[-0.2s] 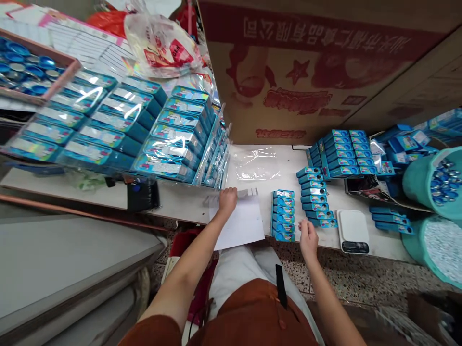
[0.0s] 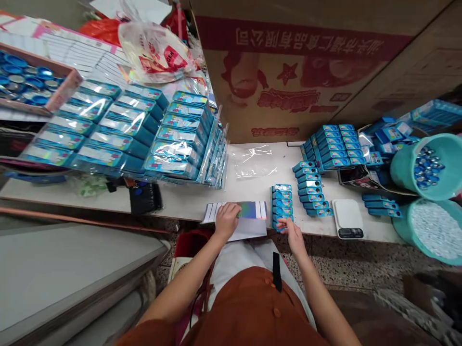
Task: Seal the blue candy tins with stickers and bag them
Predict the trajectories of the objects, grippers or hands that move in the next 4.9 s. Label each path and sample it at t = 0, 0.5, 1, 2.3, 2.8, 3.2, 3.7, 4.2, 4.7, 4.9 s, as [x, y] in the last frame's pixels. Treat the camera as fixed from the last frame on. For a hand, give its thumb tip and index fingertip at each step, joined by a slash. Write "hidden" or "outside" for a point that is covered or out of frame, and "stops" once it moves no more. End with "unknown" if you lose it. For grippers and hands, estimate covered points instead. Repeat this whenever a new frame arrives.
holographic sticker sheet with white backing: [238, 219] [224, 252] [205, 260] [166, 277] [166, 282] [163, 281] [167, 279] [172, 274] [168, 276] [167, 280]
left hand: [234, 214]/[242, 212] [218, 270]/[218, 227] [184, 260]/[188, 259] [169, 256]/[179, 253] [167, 258]/[179, 255] [158, 266]/[172, 261] [156, 275]/[169, 265] [160, 261]/[174, 257] [163, 261]/[178, 256] [166, 261]/[179, 257]
right hand: [288, 219]/[277, 222] [245, 255]/[244, 248] [261, 252]/[273, 236] [185, 260]/[176, 249] [184, 269]/[172, 264] [173, 273]/[178, 255] [175, 270]/[182, 269] [181, 269]/[170, 253] [182, 272]/[166, 264] [183, 273]/[171, 267]

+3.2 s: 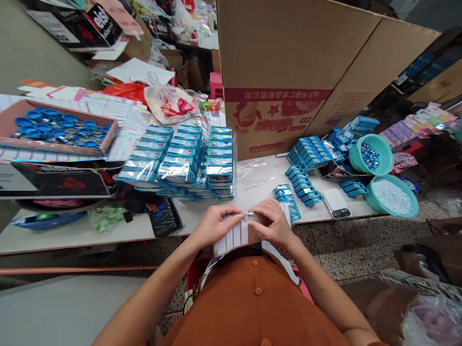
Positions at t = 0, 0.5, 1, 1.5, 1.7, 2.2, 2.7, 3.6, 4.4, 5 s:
holographic sticker sheet with white backing: [244, 232] [244, 232] [248, 226] [245, 229] [245, 232] [249, 220] [254, 206] [249, 203] stops
holographic sticker strip: hidden hidden hidden hidden hidden [277, 212] [307, 188] [300, 178] [291, 187] [285, 189]
left hand: [245, 216]/[246, 219] [244, 221]/[245, 221] [244, 215]/[245, 217] [244, 216]/[246, 218] [245, 217]/[247, 218] [244, 202]/[244, 203] [257, 197]/[256, 187] [296, 189]/[294, 188] [286, 186]/[282, 188] [280, 189]/[278, 191]
right hand: [250, 223]/[250, 213] [249, 223]/[251, 225] [252, 222]/[246, 211] [253, 225]/[245, 219] [254, 225]/[248, 220] [284, 214]/[283, 213] [314, 188]/[313, 189] [307, 179]/[297, 182] [295, 191]/[293, 196] [288, 188]/[290, 193]

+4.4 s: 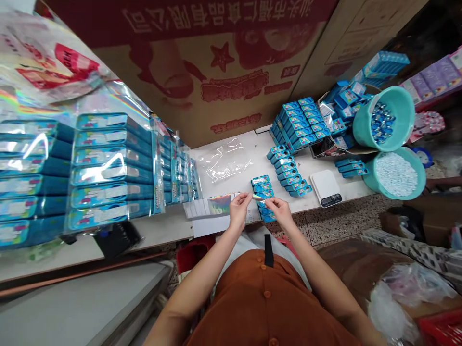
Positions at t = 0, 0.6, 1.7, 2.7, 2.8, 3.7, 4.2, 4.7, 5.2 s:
holographic sticker sheet with white backing: [212, 211] [212, 211] [212, 211] [212, 211] [212, 211] [213, 228] [186, 258] [173, 270] [171, 273]
holographic sticker strip: [258, 198] [259, 190] [260, 188] stops
right hand: [266, 201]/[265, 205] [262, 186]/[266, 191] [264, 184]/[267, 188] [264, 184]/[273, 185] [263, 184]/[273, 185] [221, 224]/[223, 223] [196, 246]/[193, 238] [188, 250]/[186, 244] [193, 255]/[185, 250]

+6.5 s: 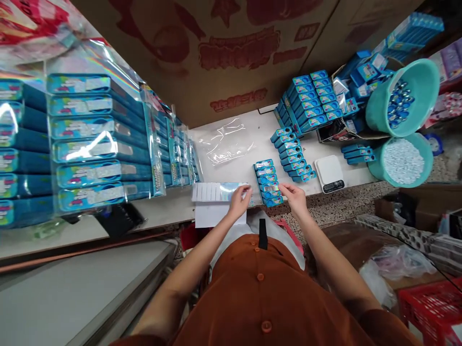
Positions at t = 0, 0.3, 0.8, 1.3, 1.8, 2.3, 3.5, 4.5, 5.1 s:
holographic sticker strip: [273, 187] [266, 185] [265, 181] [265, 181] [265, 183] [257, 184] [266, 183] stops
left hand: [251, 189]/[252, 187] [261, 185]/[259, 185] [258, 181]/[255, 182] [255, 180]/[255, 181] [253, 184]/[250, 179] [247, 190]/[256, 184] [260, 182]/[261, 182] [258, 179]/[258, 180] [258, 179]/[257, 180]
right hand: [279, 186]/[279, 186] [274, 182]/[273, 182] [272, 178]/[273, 178] [275, 176]/[273, 177] [278, 179]/[274, 179] [256, 188]/[253, 183] [271, 179]/[271, 179] stops

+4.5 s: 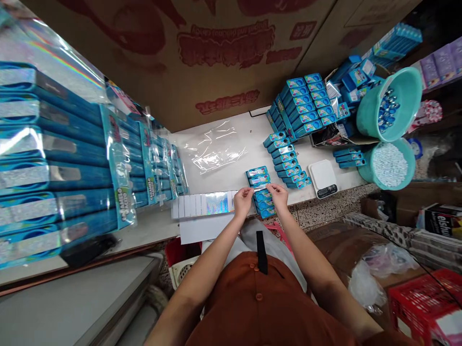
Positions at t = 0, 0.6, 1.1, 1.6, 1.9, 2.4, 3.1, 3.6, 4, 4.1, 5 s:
holographic sticker sheet with white backing: [206, 213] [206, 213] [206, 213] [206, 213] [204, 215] [216, 224] [184, 266] [170, 287] [178, 284] [179, 283] [198, 222]
left hand: [253, 190]/[252, 190] [252, 190]/[252, 191] [253, 189]/[251, 190] [254, 188]/[254, 193] [242, 211]/[243, 207] [214, 217]/[215, 215] [180, 270]/[189, 258] [168, 288]/[173, 280] [173, 282]/[176, 274] [175, 280]/[177, 273] [196, 204]/[205, 191]
right hand: [267, 185]/[268, 185] [267, 186]/[268, 186] [266, 186]/[267, 186] [265, 186]/[274, 186] [272, 189]/[277, 187] [230, 221]/[231, 204] [204, 263]/[202, 247] [191, 275]/[191, 256] [201, 271]/[196, 257] [202, 269]/[197, 258] [256, 231]/[255, 228]

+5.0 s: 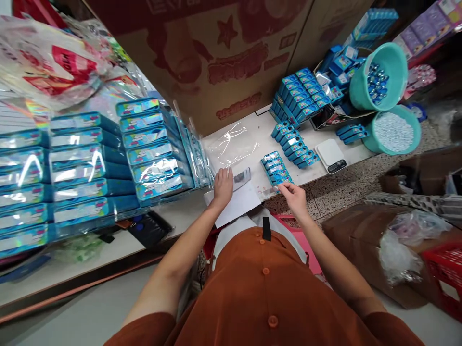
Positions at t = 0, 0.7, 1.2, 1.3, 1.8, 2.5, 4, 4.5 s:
holographic sticker strip: [273, 189] [283, 179] [281, 178] [280, 178] [285, 176] [282, 172] [277, 175] [277, 175]
left hand: [230, 180]/[234, 172] [281, 181]/[277, 181] [277, 182]/[273, 179] [277, 182]/[271, 178] [282, 182]/[279, 172] [278, 177]/[277, 174] [274, 177]/[272, 178] [274, 176]/[272, 178]
right hand: [280, 186]/[278, 187] [292, 172]/[290, 175] [295, 171]/[289, 176] [296, 171]/[289, 177] [297, 168]/[287, 180] [293, 164]/[283, 167] [281, 173]/[282, 175] [281, 173]/[282, 175]

